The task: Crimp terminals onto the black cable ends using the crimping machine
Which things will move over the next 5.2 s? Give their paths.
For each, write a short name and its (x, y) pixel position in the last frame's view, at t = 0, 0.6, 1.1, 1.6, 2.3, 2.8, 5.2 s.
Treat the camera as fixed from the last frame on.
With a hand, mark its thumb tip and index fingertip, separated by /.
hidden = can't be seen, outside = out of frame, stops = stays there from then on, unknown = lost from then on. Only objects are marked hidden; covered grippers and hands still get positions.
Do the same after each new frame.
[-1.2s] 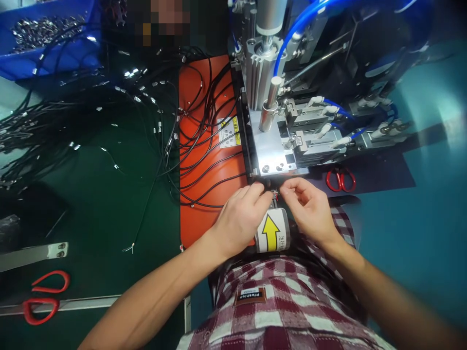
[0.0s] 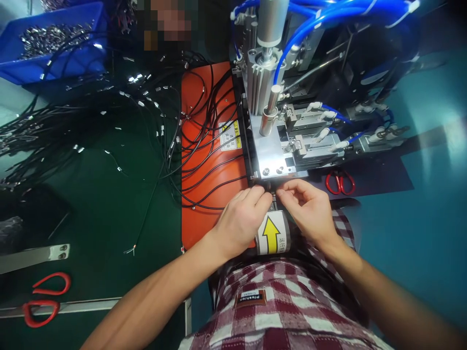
left hand: (267, 204)/(269, 205) (264, 203)/(265, 204) (266, 202)/(267, 203) (264, 202)/(265, 201) (261, 201)/(263, 202) (259, 209)/(265, 203) (191, 292)/(209, 269)
right hand: (279, 191)/(281, 195) (280, 191)/(281, 196) (278, 191)/(281, 199) (280, 199)/(282, 204) (278, 194)/(282, 204) (278, 189)/(279, 198) (276, 284)/(270, 247)

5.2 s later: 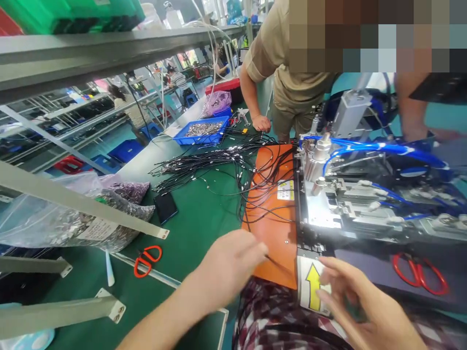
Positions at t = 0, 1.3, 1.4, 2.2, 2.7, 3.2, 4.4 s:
left hand: (264, 261)/(271, 260) (325, 256)/(335, 266) (328, 259)/(333, 265) (331, 258)/(321, 265) (322, 248)/(315, 254) (324, 253)/(318, 257) (323, 254)/(317, 251)
right hand: (318, 305)/(316, 267) (336, 252)/(332, 255) (337, 251)/(332, 254) (330, 253)/(326, 262) (323, 257)/(325, 270) (320, 263)/(319, 274) (326, 260)/(326, 263)

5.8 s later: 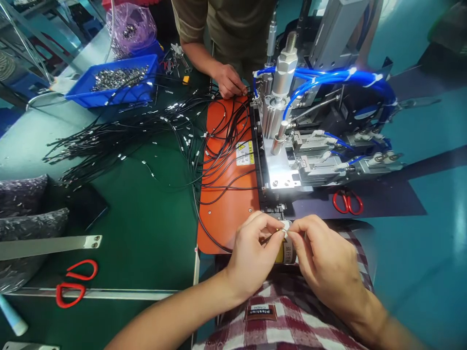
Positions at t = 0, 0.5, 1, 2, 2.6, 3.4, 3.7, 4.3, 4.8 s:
left hand: (285, 233)/(285, 232) (284, 223)/(277, 224) (283, 224)/(279, 226) (292, 232)/(284, 239) (289, 235)/(282, 240) (296, 242)/(286, 244) (293, 243)/(288, 244) (288, 236)/(280, 240) (295, 238)/(288, 241)
right hand: (292, 232)/(291, 235) (289, 227)/(288, 227) (282, 228)/(285, 240) (287, 228)/(289, 239) (285, 232)/(286, 234) (288, 232)/(291, 247) (291, 236)/(291, 249) (286, 228)/(287, 244) (286, 232)/(290, 243)

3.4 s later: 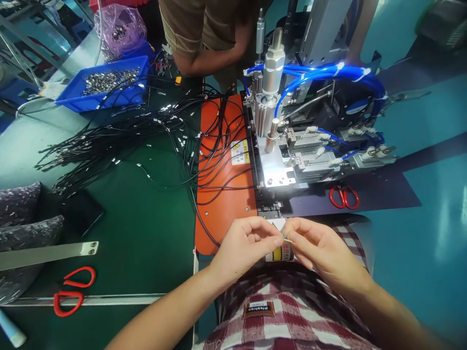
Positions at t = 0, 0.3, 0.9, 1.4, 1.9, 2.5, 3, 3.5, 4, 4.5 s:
left hand: (292, 240)/(282, 242) (289, 241)/(284, 243) (283, 235)/(276, 239) (290, 236)/(284, 239) (291, 239)/(283, 242) (292, 242)/(284, 244) (288, 244)/(283, 245) (285, 236)/(281, 244) (284, 237)/(281, 242) (284, 233)/(279, 238)

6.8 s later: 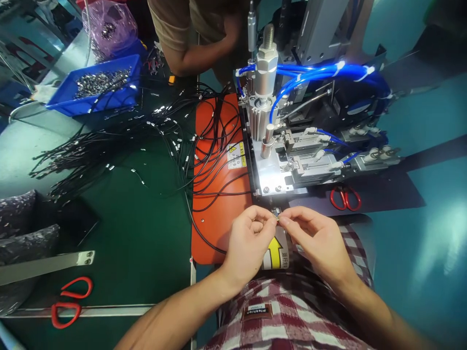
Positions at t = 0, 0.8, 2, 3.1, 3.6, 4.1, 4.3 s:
black cable with stripped wire ends: (188, 209) (182, 204) (180, 202) stops
left hand: (280, 218)/(274, 225) (270, 222)/(271, 218) (265, 219)/(275, 210) stops
right hand: (279, 219)/(280, 223) (281, 212)/(288, 224) (282, 207)/(286, 216) stops

